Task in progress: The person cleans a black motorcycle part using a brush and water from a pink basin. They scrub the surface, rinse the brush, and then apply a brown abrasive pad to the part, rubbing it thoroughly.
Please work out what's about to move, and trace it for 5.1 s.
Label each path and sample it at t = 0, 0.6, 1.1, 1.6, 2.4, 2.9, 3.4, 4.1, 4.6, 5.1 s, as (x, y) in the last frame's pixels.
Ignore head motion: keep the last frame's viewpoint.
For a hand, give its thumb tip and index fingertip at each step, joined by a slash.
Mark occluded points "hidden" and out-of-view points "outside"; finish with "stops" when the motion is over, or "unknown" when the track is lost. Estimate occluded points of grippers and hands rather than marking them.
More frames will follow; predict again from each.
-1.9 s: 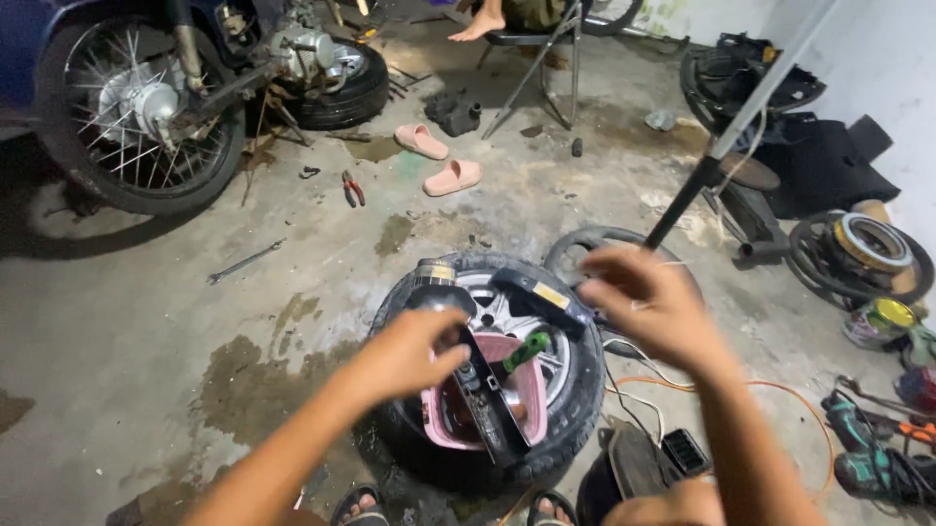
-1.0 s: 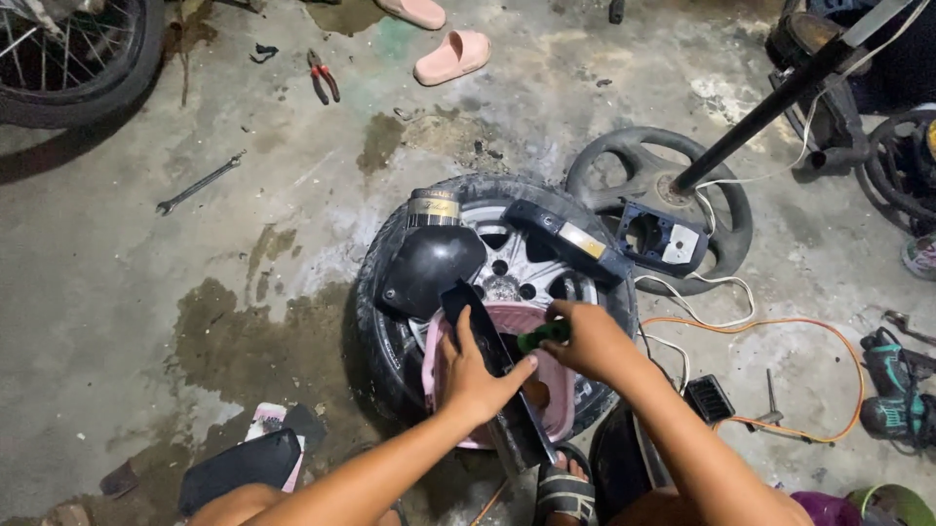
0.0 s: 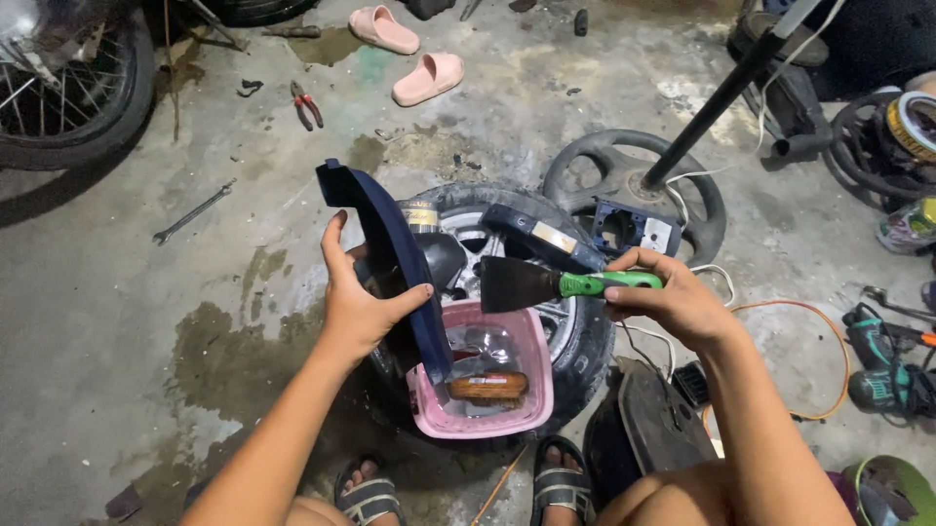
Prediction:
dark blue motorcycle fork cover with orange reflector: (395, 270) (412, 274) (444, 274) (430, 301) (432, 310) (439, 302) (413, 286) (411, 281) (421, 283) (434, 311)
green-handled scraper: (567, 285) (604, 287) (666, 298) (651, 311) (637, 345) (624, 349) (625, 356) (626, 356) (621, 358) (614, 361)
left hand: (423, 292)/(335, 217) (442, 297)/(369, 226) (470, 298)/(411, 224) (421, 290)/(446, 271) (415, 311)/(444, 274) (435, 296)/(427, 254) (371, 244)/(384, 266) (376, 254)/(382, 258) (395, 244)/(380, 268) (415, 263)/(391, 277)
right hand: (608, 297)/(607, 275) (634, 296)/(638, 267) (666, 294)/(682, 276) (653, 312)/(667, 294) (642, 343)/(658, 341) (620, 353)/(630, 343) (615, 363)/(627, 356) (618, 378)/(624, 346) (549, 330)/(553, 300) (483, 386)/(489, 366)

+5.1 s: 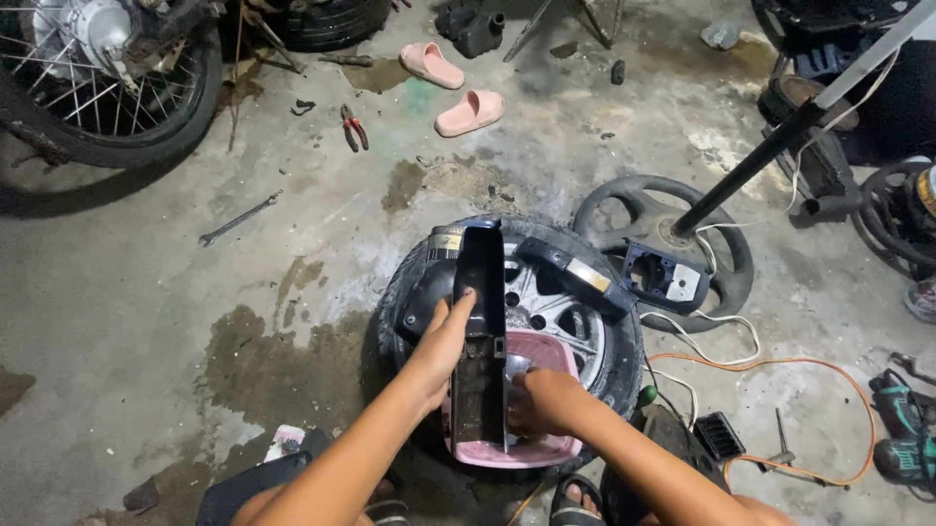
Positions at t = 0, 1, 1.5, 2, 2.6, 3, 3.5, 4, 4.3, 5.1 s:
dark blue motorcycle fork cover with orange reflector: (481, 336) (486, 351) (479, 350) (463, 374) (438, 359) (446, 344) (425, 342) (435, 347) (424, 345) (427, 339)
reddish-brown piece of sandpaper: hidden hidden hidden hidden hidden hidden (506, 365) (504, 381) (495, 382) (489, 388)
left hand: (472, 289)/(440, 298) (482, 299)/(452, 314) (471, 295)/(451, 305) (445, 332)/(466, 349) (416, 331)/(413, 333) (423, 322)/(416, 327) (403, 322)/(397, 330) (411, 326)/(403, 334) (402, 324)/(394, 332) (406, 321)/(395, 329)
right hand: (512, 414)/(519, 394) (500, 399)/(503, 391) (479, 386)/(480, 381) (491, 377)/(490, 369) (503, 410)/(505, 399) (486, 389)/(502, 376) (513, 366)/(502, 348) (504, 404)/(508, 368) (505, 395)/(496, 378) (490, 406)/(484, 382)

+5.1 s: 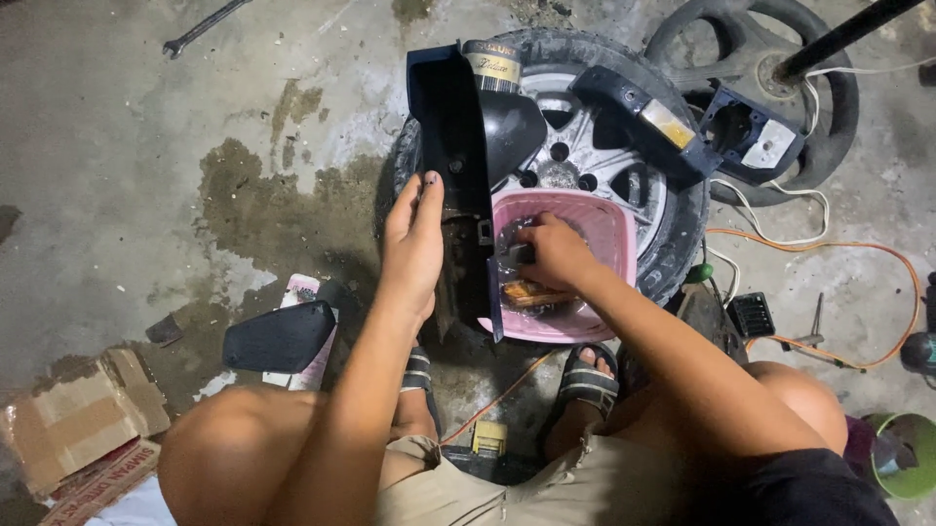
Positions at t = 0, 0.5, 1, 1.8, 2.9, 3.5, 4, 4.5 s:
dark blue motorcycle fork cover with orange reflector: (462, 197) (462, 197) (466, 204) (496, 224) (555, 237) (569, 245) stops
reddish-brown piece of sandpaper: (519, 254) (519, 253) (526, 245) (536, 230) (572, 217) (563, 227) (565, 237) (574, 259)
left hand: (437, 171)/(419, 181) (437, 172)/(421, 180) (440, 172)/(423, 183) (465, 188)/(450, 193) (557, 223)/(543, 214) (553, 209)/(550, 205) (552, 232)/(558, 200) (558, 243)/(567, 222)
right hand: (518, 274)/(514, 248) (538, 257)/(547, 263) (542, 277)/(526, 228) (543, 239)/(529, 225) (570, 223)/(571, 211) (572, 234)/(572, 203) (576, 234)/(578, 205) (596, 245)/(579, 228)

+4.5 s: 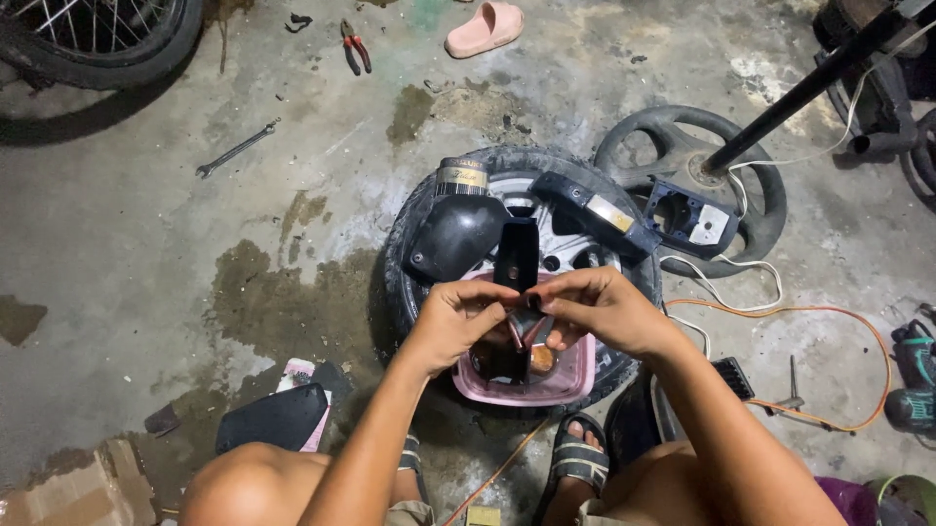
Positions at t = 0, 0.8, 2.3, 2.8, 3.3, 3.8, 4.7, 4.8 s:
reddish-brown piece of sandpaper: (526, 321) (512, 290) (521, 297) (521, 297) (528, 313) (536, 321) (531, 310) (525, 310)
left hand: (512, 308)/(518, 290) (505, 280)/(501, 280) (503, 307)/(507, 291) (501, 307)/(512, 289) (509, 315)/(513, 304) (514, 328)/(528, 312) (522, 312)/(516, 291) (518, 309)/(511, 280)
right hand: (543, 308)/(529, 295) (522, 305)/(524, 288) (541, 300)/(545, 292) (534, 302)/(526, 276) (548, 306)/(531, 300) (552, 320)/(539, 306) (536, 317)/(521, 288) (531, 315)/(521, 287)

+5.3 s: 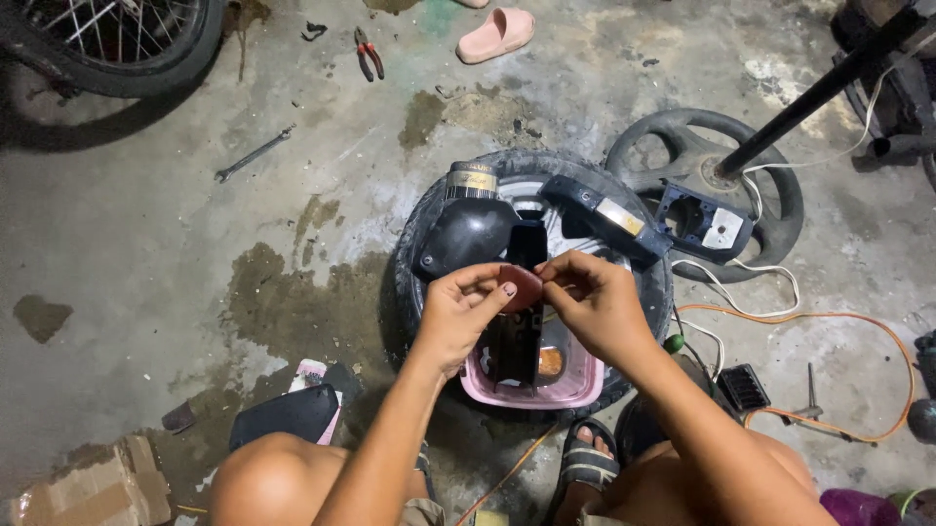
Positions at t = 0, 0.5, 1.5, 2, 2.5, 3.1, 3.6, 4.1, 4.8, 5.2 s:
reddish-brown piece of sandpaper: (521, 286) (506, 281) (515, 368) (524, 362) (529, 362) (534, 343) (528, 331) (539, 338) (532, 306) (524, 314)
left hand: (515, 288)/(507, 266) (503, 276)/(497, 267) (510, 344)/(527, 343) (515, 342)/(538, 332) (506, 334)/(518, 293) (519, 343)/(520, 289) (517, 319)/(528, 307) (524, 318)/(535, 301) (529, 309)/(531, 294) (522, 303)/(525, 292)
right hand: (540, 288)/(540, 278) (531, 293)/(514, 271) (523, 372)/(523, 380) (531, 363)/(530, 370) (533, 350)/(507, 347) (537, 346)/(542, 330) (532, 330)/(532, 313) (537, 331)/(546, 316) (534, 300)/(532, 301) (524, 296)/(517, 295)

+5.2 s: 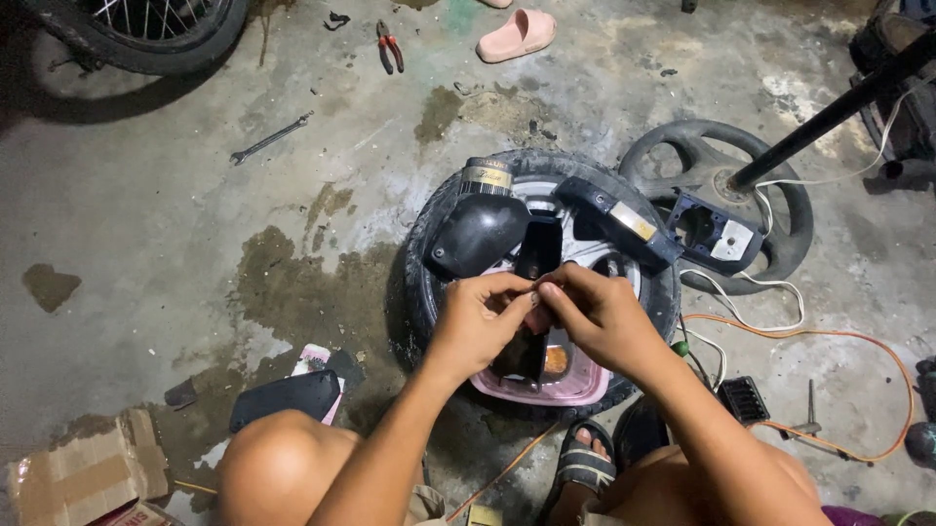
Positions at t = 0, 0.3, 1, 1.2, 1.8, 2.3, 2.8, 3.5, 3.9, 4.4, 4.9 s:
dark blue motorcycle fork cover with orange reflector: (532, 297) (532, 297) (532, 297) (532, 297) (532, 297) (532, 297) (540, 294) (487, 314) (493, 305) (500, 295) (501, 308)
reddish-brown piece of sandpaper: (537, 307) (520, 300) (525, 294) (532, 298) (523, 285) (548, 301) (586, 303) (535, 332) (515, 338) (484, 347) hidden
left hand: (535, 296)/(539, 286) (514, 295)/(523, 287) (520, 278)/(527, 278) (526, 279)/(530, 286) (535, 289)/(531, 278) (538, 298)/(539, 282) (564, 349)/(504, 274) (490, 292)/(494, 277) (490, 277)/(496, 278) (499, 283)/(507, 278) (497, 283)/(508, 280)
right hand: (539, 289)/(531, 288) (539, 328)/(531, 282) (534, 304)/(525, 283) (536, 297)/(534, 295) (536, 296)/(527, 279) (552, 290)/(546, 291) (584, 300)/(586, 305) (547, 351)/(548, 340) (520, 331)/(484, 305) (507, 383)/(471, 349) (508, 374)/(482, 336)

